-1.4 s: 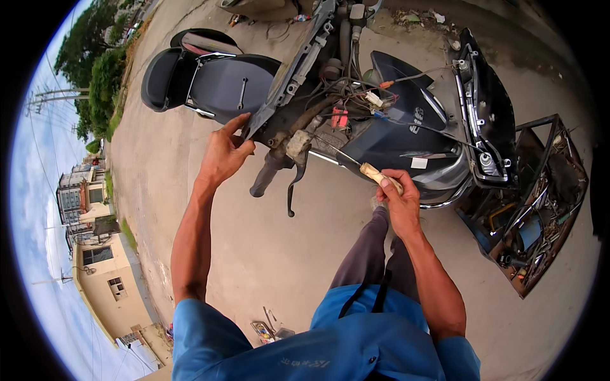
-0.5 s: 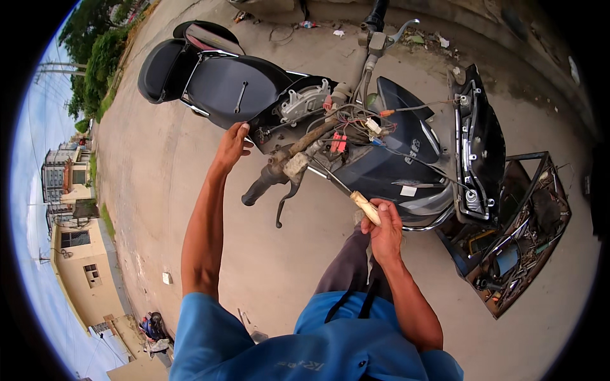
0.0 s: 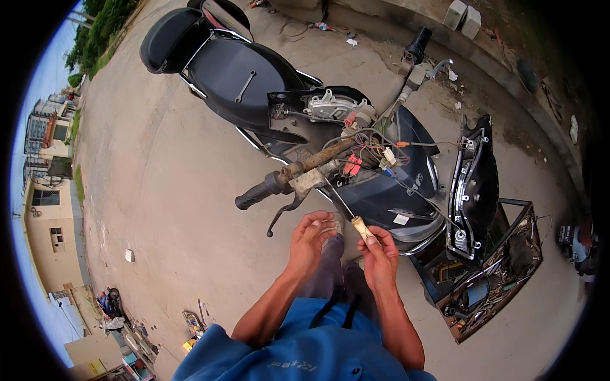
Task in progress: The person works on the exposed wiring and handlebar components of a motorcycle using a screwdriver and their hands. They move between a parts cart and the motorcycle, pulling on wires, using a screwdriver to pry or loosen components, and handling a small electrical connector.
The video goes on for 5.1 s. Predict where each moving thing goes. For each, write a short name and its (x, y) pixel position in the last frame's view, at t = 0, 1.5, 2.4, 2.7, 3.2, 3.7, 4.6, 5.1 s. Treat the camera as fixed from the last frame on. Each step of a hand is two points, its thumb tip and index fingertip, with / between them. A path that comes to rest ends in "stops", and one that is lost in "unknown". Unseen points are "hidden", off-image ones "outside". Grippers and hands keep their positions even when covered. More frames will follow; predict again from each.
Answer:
screwdriver with cream handle: (357, 223) (397, 263) (414, 298) (397, 294) (378, 288) (377, 319) (337, 298) (326, 302)
left hand: (319, 222)/(325, 214) (332, 169)/(341, 170) (315, 180)/(318, 178) (309, 199)/(312, 198) (247, 224)/(225, 197) (279, 214)/(263, 172) (273, 208)/(272, 177) (278, 198)/(293, 207)
right hand: (369, 239)/(371, 228) (392, 273)/(402, 260) (411, 310)/(420, 297) (396, 304)/(403, 295) (379, 299)/(388, 295) (379, 330)/(386, 329) (337, 308)/(344, 309) (327, 314)/(335, 316)

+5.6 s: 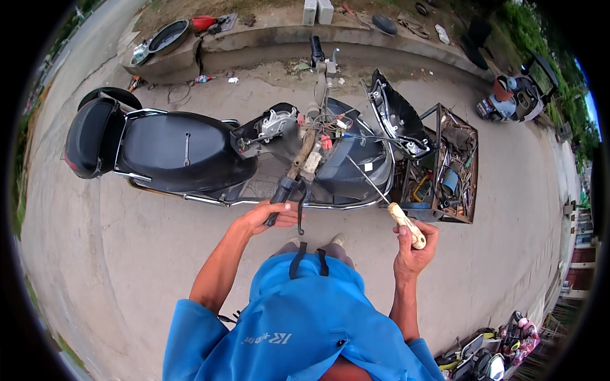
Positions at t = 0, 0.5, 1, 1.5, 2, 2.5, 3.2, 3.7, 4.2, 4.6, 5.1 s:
screwdriver with cream handle: (395, 210) (340, 190) (323, 193) (338, 217) (346, 233) (399, 247) (432, 186) stops
metal tool cart: (441, 167) (441, 167) (441, 167) (441, 167) (441, 167) (441, 167) (441, 167) (441, 167) (441, 167) (441, 167) (424, 164)
left hand: (289, 207)/(298, 207) (287, 204)/(287, 200) (280, 201)/(280, 197) (274, 202)/(268, 192) (338, 251)/(337, 242) (391, 253)/(387, 255) (427, 193)/(422, 187) (384, 244)/(382, 237) (425, 234)/(424, 229) (461, 218)/(465, 212) (457, 217)/(458, 216)
right hand: (398, 228)/(412, 221) (339, 206)/(346, 191) (321, 211)/(328, 193) (329, 230)/(335, 217) (336, 250)/(344, 233) (394, 297)/(407, 281) (353, 349)/(353, 348) (386, 335)/(385, 333) (394, 325)/(392, 323) (441, 315)/(437, 315) (449, 294)/(445, 294)

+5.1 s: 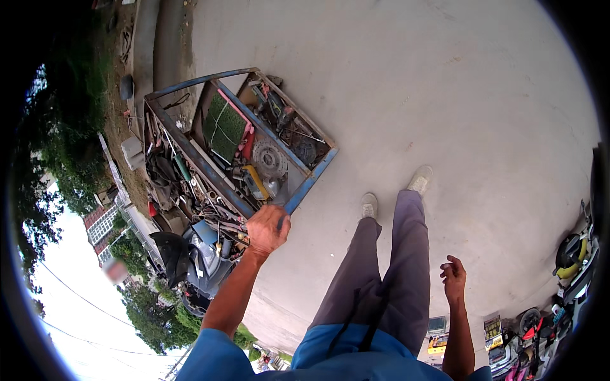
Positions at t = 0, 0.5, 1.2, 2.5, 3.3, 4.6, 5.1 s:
long bristle brush: hidden hidden hidden (268, 135) (239, 193) (317, 277) (254, 306)
metal tool cart: (234, 157) (233, 162) (233, 162) (233, 162) (221, 157) (182, 142) (182, 142)
left hand: (284, 217)/(283, 216) (307, 176)/(302, 166) (280, 95)/(265, 102) (312, 228)/(297, 207) (268, 209)/(270, 206) (274, 234)/(272, 223) (325, 310)/(325, 304)
right hand: (446, 266)/(447, 258) (442, 221)/(442, 212) (483, 256)/(482, 256) (290, 171)/(290, 174) (270, 253)/(283, 234) (341, 301)/(344, 290) (270, 316)/(273, 311)

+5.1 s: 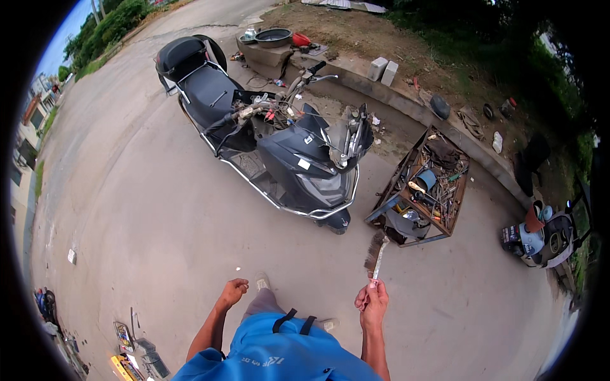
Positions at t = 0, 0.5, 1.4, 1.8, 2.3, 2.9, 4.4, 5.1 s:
long bristle brush: (376, 262) (283, 180) (259, 156) (242, 150) (246, 143) (267, 117) (253, 132) (271, 132)
scooter handlebar with black grips: (276, 103) (276, 103) (312, 145) (319, 146) (321, 146) (325, 145) (319, 141) (318, 141)
left hand: (244, 286)/(248, 282) (191, 209)/(193, 203) (224, 136)/(227, 141) (228, 140)/(228, 145) stops
right hand: (377, 283)/(372, 282) (279, 202)/(282, 198) (244, 164)/(262, 159) (231, 159)/(248, 151) (231, 151)/(249, 146) (249, 134)/(267, 124) (239, 142)/(256, 139) (248, 145)/(266, 142)

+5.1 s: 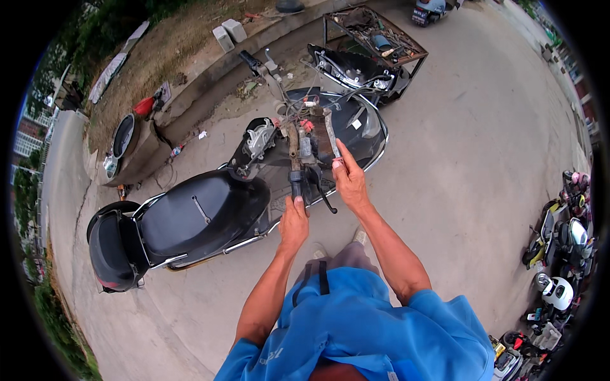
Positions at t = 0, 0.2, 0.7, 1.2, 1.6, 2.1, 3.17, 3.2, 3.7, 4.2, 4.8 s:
long bristle brush: (330, 136) (322, 162) (316, 154) (336, 129) (342, 166) (312, 171) (308, 165) (317, 166) (327, 165) (333, 170) (339, 145)
left hand: (299, 197)/(298, 205) (297, 198)/(296, 205) (295, 198)/(296, 207) (293, 198)/(295, 207) (289, 196)/(299, 201) (289, 194)/(299, 195) (292, 199)/(301, 205) (293, 199)/(302, 205) (295, 198)/(306, 202) (299, 188)/(326, 195) (310, 187)/(321, 193)
right hand: (335, 167)/(338, 146) (331, 184)/(332, 163) (328, 178)/(327, 157) (336, 157)/(341, 137) (334, 195)/(344, 173) (338, 194)/(331, 174) (347, 167)/(322, 164) (354, 171)/(331, 166) (344, 185)/(338, 163) (347, 186)/(343, 163) (345, 177)/(345, 151)

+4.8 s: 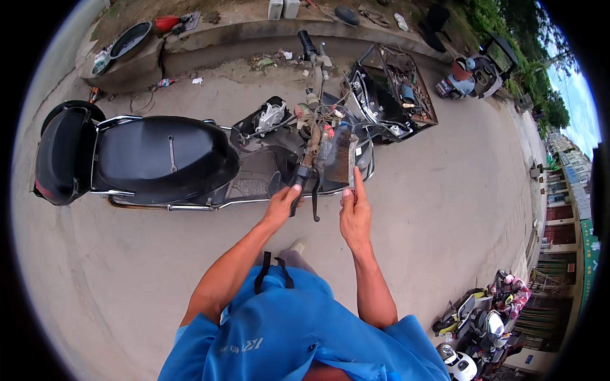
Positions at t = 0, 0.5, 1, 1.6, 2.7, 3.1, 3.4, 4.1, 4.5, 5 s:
long bristle brush: (348, 164) (340, 137) (338, 126) (312, 141) (313, 184) (313, 178) (318, 156) (323, 202) (307, 158) (324, 165)
scooter handlebar with black grips: (316, 116) (317, 116) (312, 114) (295, 120) (300, 112) (308, 109) (312, 116) (314, 116) (311, 114) (307, 115)
left hand: (295, 186)/(299, 197) (300, 188)/(300, 196) (295, 191)/(294, 196) (269, 195)/(271, 200) (265, 184)/(269, 196) (262, 176)/(274, 186) (272, 176)/(281, 186) (282, 180)/(281, 179) (281, 181)/(280, 181) (282, 182)/(295, 197)
right hand: (340, 194)/(349, 172) (338, 166)/(343, 146) (354, 160)/(354, 136) (332, 170)/(329, 149) (315, 210)/(324, 189) (299, 203)/(315, 187) (309, 189)/(325, 170) (327, 229)/(333, 210) (347, 177)/(327, 165) (359, 180)/(344, 167)

